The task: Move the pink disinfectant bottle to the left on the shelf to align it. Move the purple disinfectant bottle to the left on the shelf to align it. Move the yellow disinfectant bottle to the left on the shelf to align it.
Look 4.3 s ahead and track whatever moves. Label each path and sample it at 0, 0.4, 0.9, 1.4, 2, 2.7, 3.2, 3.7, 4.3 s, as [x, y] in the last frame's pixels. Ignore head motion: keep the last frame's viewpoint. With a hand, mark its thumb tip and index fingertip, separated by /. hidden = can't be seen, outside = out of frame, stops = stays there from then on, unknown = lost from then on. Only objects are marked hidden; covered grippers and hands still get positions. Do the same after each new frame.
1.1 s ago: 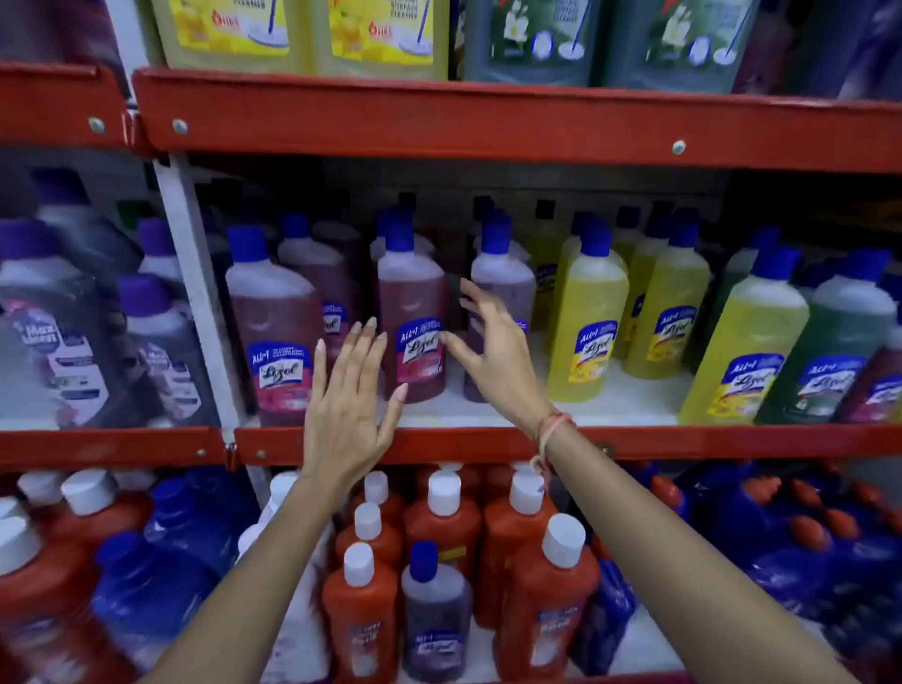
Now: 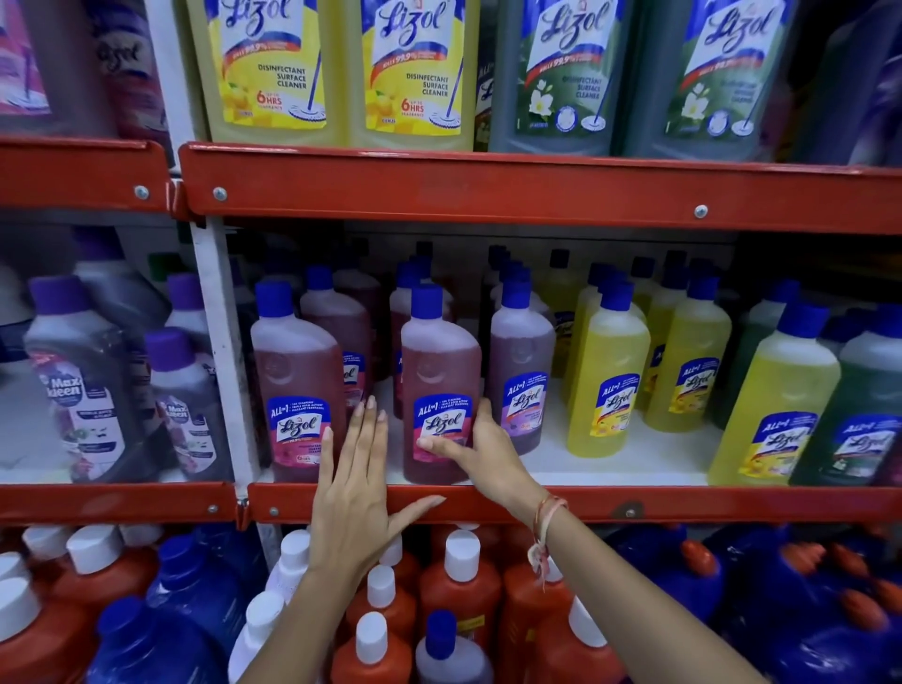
purple Lizol bottle with blue cap: [520, 369] [520, 369] [520, 369] [531, 382] [544, 395] stops
yellow Lizol bottle with blue cap: [607, 371] [607, 371] [607, 371] [607, 371] [607, 371] [612, 373] [633, 393] [644, 396] [644, 396]
left hand: [438, 485]/[375, 416] [422, 491]/[372, 453] [438, 496]/[387, 450] [435, 498]/[392, 453] [432, 499]/[391, 460] [432, 501]/[392, 464] [433, 498]/[392, 463] [433, 493]/[395, 467] [399, 446]/[402, 394]
right hand: [421, 442]/[454, 412] [435, 453]/[462, 423] [509, 407]/[554, 356] [515, 409]/[536, 386] [537, 438]/[545, 406] [597, 396]/[620, 372] [616, 432]/[621, 417] [617, 458]/[674, 410] [477, 403]/[468, 402]

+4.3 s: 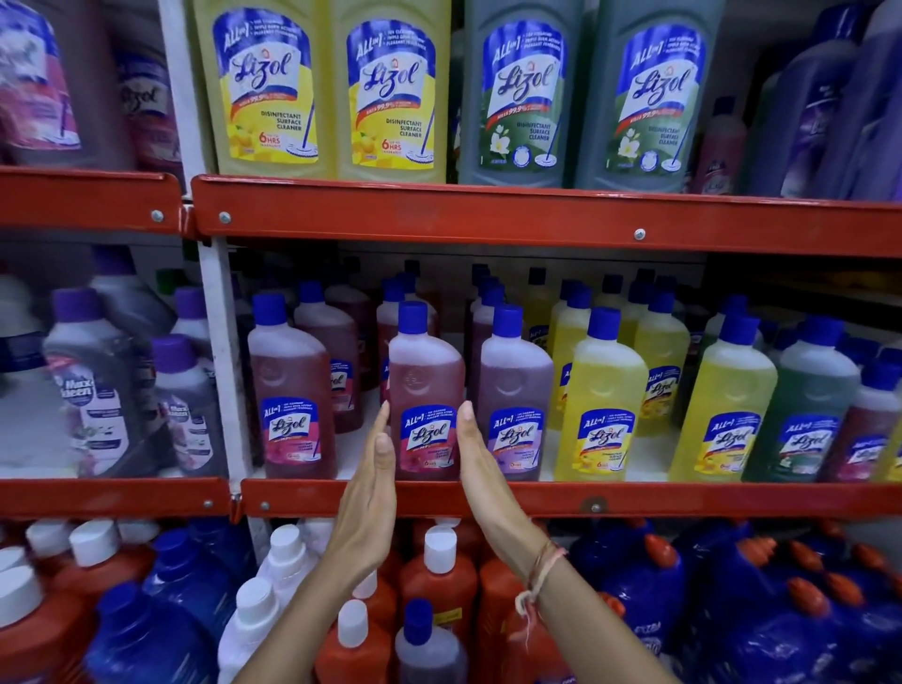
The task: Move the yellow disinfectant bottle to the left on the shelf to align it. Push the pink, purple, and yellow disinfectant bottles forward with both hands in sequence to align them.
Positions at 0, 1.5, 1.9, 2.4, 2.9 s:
left hand: [380, 438]/[387, 396] [459, 433]/[474, 404] [495, 418]/[483, 383] [516, 439]/[520, 410] [591, 409]/[609, 401]
right hand: [454, 403]/[450, 406] [579, 428]/[563, 406] [554, 431]/[558, 399] [650, 429]/[619, 414] [660, 421]/[661, 390]

